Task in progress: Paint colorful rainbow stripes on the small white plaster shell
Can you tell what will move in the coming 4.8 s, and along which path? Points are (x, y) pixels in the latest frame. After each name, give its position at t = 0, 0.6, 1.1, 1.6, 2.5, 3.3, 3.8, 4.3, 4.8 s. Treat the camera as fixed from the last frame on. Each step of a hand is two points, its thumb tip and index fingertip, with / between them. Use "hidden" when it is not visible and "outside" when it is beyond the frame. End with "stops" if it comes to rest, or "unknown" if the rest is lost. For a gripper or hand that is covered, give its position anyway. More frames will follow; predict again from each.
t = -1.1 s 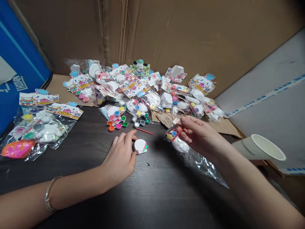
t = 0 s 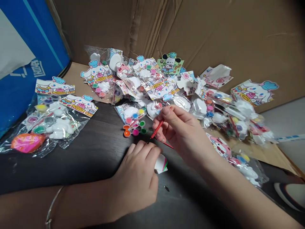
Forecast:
thin red paintbrush: (161, 123) (160, 167) (128, 122) (126, 125) (189, 126) (192, 151) (187, 150) stops
right hand: (160, 108)/(161, 121) (167, 134)/(158, 158) (127, 109)/(136, 123) (120, 122)/(128, 131) (194, 114)/(191, 124) (191, 148)/(185, 152) (186, 147)/(180, 153) stops

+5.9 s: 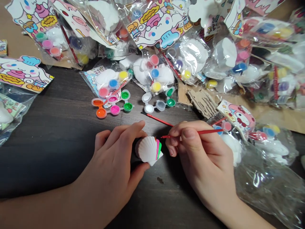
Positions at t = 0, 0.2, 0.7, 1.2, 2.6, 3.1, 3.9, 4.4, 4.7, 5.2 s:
thin red paintbrush: (189, 134) (189, 134) (189, 135) (189, 136) (190, 139) (190, 140) (189, 143) (189, 144) stops
right hand: (185, 126)/(176, 139) (185, 127)/(176, 140) (185, 128)/(176, 141) (183, 129)/(175, 141) (185, 132)/(178, 146) (184, 132)/(176, 147) (182, 134)/(175, 148) (184, 138)/(176, 151) (183, 138)/(176, 151) (185, 140)/(177, 152)

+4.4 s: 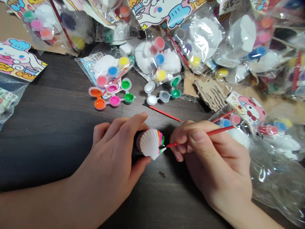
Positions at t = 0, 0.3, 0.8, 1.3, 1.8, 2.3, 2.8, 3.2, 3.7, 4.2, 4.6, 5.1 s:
thin red paintbrush: (196, 137) (196, 138) (197, 138) (198, 142) (203, 124) (200, 125) (200, 124) (199, 125) (198, 127) (199, 129) (200, 132) (200, 133)
right hand: (191, 131)/(181, 145) (190, 130)/(181, 144) (192, 132)/(182, 145) (194, 134)/(182, 148) (194, 118)/(188, 131) (189, 118)/(182, 132) (188, 117)/(183, 131) (189, 117)/(184, 132) (188, 119)/(184, 133) (186, 122)/(182, 138) (185, 124)/(181, 140) (187, 126)/(183, 143)

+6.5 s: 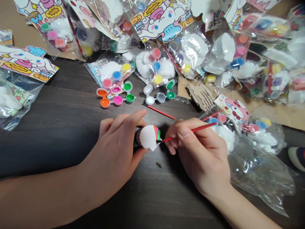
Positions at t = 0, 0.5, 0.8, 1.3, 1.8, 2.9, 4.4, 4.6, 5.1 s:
thin red paintbrush: (186, 132) (186, 133) (185, 135) (186, 134) (189, 132) (207, 129) (99, 75) (96, 83) (98, 85)
small white plaster shell: (150, 137) (149, 137) (149, 137) (149, 137) (150, 137) (148, 137) (147, 144) stops
left hand: (138, 139)/(148, 115) (139, 139)/(149, 115) (138, 139)/(150, 115) (139, 140)/(149, 116) (139, 140)/(150, 116) (132, 139)/(149, 115) (141, 147)/(142, 133) stops
right hand: (179, 128)/(175, 141) (179, 129)/(175, 144) (179, 130)/(175, 143) (180, 129)/(176, 143) (181, 128)/(177, 141) (205, 119)/(199, 130) (82, 72)/(93, 89) (83, 85)/(92, 100) (86, 89)/(93, 102)

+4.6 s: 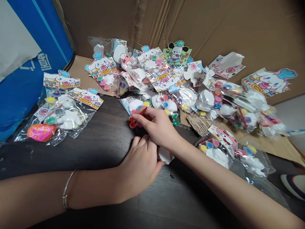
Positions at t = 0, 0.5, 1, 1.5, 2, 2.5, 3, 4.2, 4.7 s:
thin red paintbrush: (139, 113) (139, 114) (208, 124) (203, 145) (200, 151) (198, 150) (197, 151) stops
left hand: (160, 159)/(161, 145) (161, 159)/(160, 147) (162, 163)/(164, 137) (159, 160)/(169, 139) stops
right hand: (132, 114)/(134, 122) (131, 115)/(134, 123) (200, 116)/(197, 124) (200, 139)/(196, 147) (196, 147)/(190, 156) (193, 147)/(189, 156) (192, 146)/(188, 156) (193, 146)/(188, 155) (192, 148)/(188, 158)

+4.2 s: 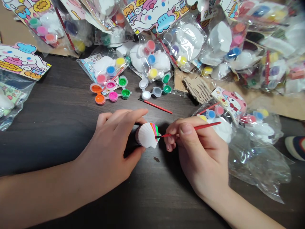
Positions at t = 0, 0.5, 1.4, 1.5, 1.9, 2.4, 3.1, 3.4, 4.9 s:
thin red paintbrush: (188, 130) (188, 133) (204, 131) (209, 131) (224, 134) (207, 134) (193, 130) (191, 133) (193, 136)
left hand: (137, 138)/(150, 115) (135, 138)/(149, 116) (128, 137)/(147, 112) (128, 139)/(145, 112) (131, 139)/(143, 113) (133, 142)/(144, 114) (134, 143)/(147, 116) stops
right hand: (181, 123)/(173, 137) (180, 126)/(172, 141) (203, 118)/(190, 133) (216, 117)/(196, 130) unknown

